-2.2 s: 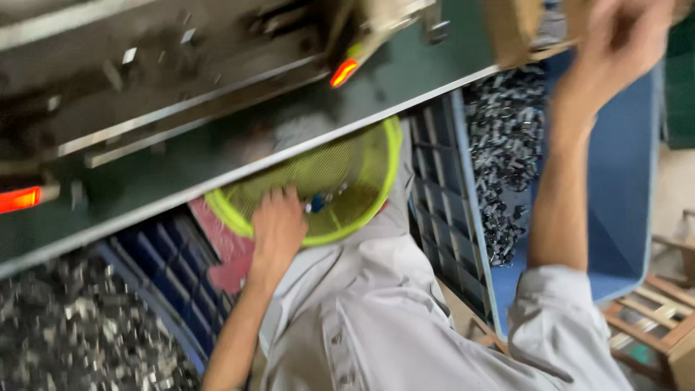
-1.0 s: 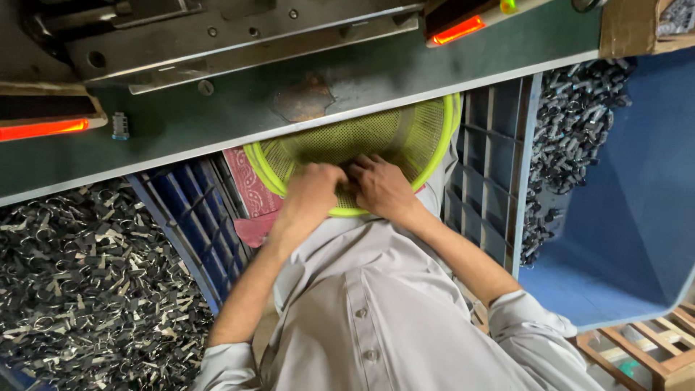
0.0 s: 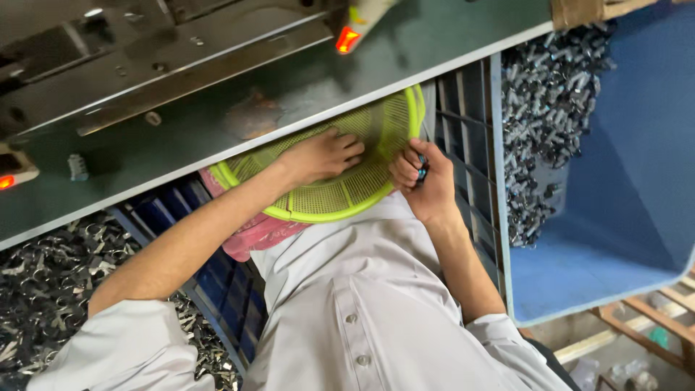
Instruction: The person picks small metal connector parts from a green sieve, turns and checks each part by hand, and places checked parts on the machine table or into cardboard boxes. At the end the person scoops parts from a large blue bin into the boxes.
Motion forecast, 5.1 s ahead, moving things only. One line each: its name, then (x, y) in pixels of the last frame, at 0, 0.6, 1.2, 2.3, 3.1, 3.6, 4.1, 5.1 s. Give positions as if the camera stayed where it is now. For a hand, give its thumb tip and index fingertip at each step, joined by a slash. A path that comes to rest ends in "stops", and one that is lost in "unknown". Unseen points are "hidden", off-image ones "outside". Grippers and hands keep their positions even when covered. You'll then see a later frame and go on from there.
few small blue and metal connector parts: (421, 169) (400, 175) (406, 169) (398, 178) hidden hidden hidden hidden
left hand: (337, 169)/(356, 157) (335, 197)/(339, 185) (332, 176)/(334, 168) (386, 203)/(407, 188) (323, 205)/(341, 193) (376, 195)/(394, 183) (505, 168)/(530, 160) (542, 91)/(612, 39)
right hand: (417, 140)/(420, 164) (407, 144)/(402, 154) (401, 136)/(405, 154) (405, 139)/(407, 158) unknown

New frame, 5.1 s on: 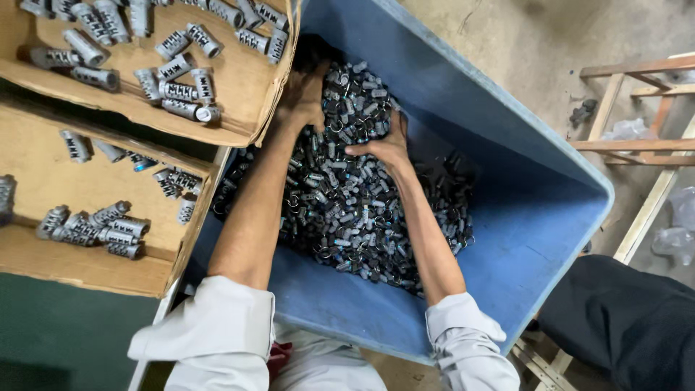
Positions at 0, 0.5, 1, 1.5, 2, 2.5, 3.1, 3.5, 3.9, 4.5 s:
handful of grey and black connector parts: (355, 105) (353, 104) (352, 106) (369, 133) (407, 202) (264, 380) outside stops
left hand: (331, 133)/(338, 41) (329, 144)/(337, 63) (326, 145)/(332, 78) (358, 159)/(358, 101) (393, 226)/(382, 200) outside/(247, 389) outside outside/(211, 382) (346, 182)/(346, 131) (327, 198)/(331, 127)
right hand: (333, 143)/(392, 86) (329, 146)/(382, 80) (326, 148)/(365, 79) (343, 178)/(355, 122) (417, 260)/(406, 196) (344, 371)/(301, 324) outside/(190, 319) (324, 269)/(335, 237) (307, 168)/(358, 93) (324, 196)/(357, 122)

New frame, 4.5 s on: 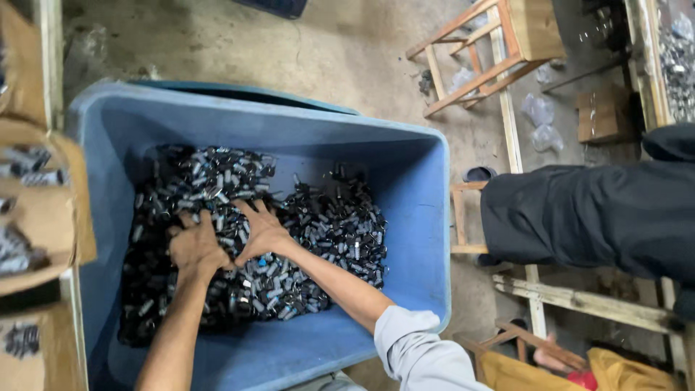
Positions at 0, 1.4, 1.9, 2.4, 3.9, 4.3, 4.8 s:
handful of grey and black connector parts: (227, 230) (237, 237) (248, 232) (271, 268) outside stops
left hand: (236, 269)/(205, 206) (242, 274)/(207, 221) (265, 263)/(218, 219) (301, 288)/(238, 245) outside (293, 298)/(282, 258) (210, 283)/(205, 241)
right hand: (230, 269)/(227, 189) (244, 271)/(216, 208) (256, 271)/(225, 211) (306, 283)/(277, 226) (282, 320)/(280, 276) (291, 277)/(276, 227) (289, 307)/(282, 224)

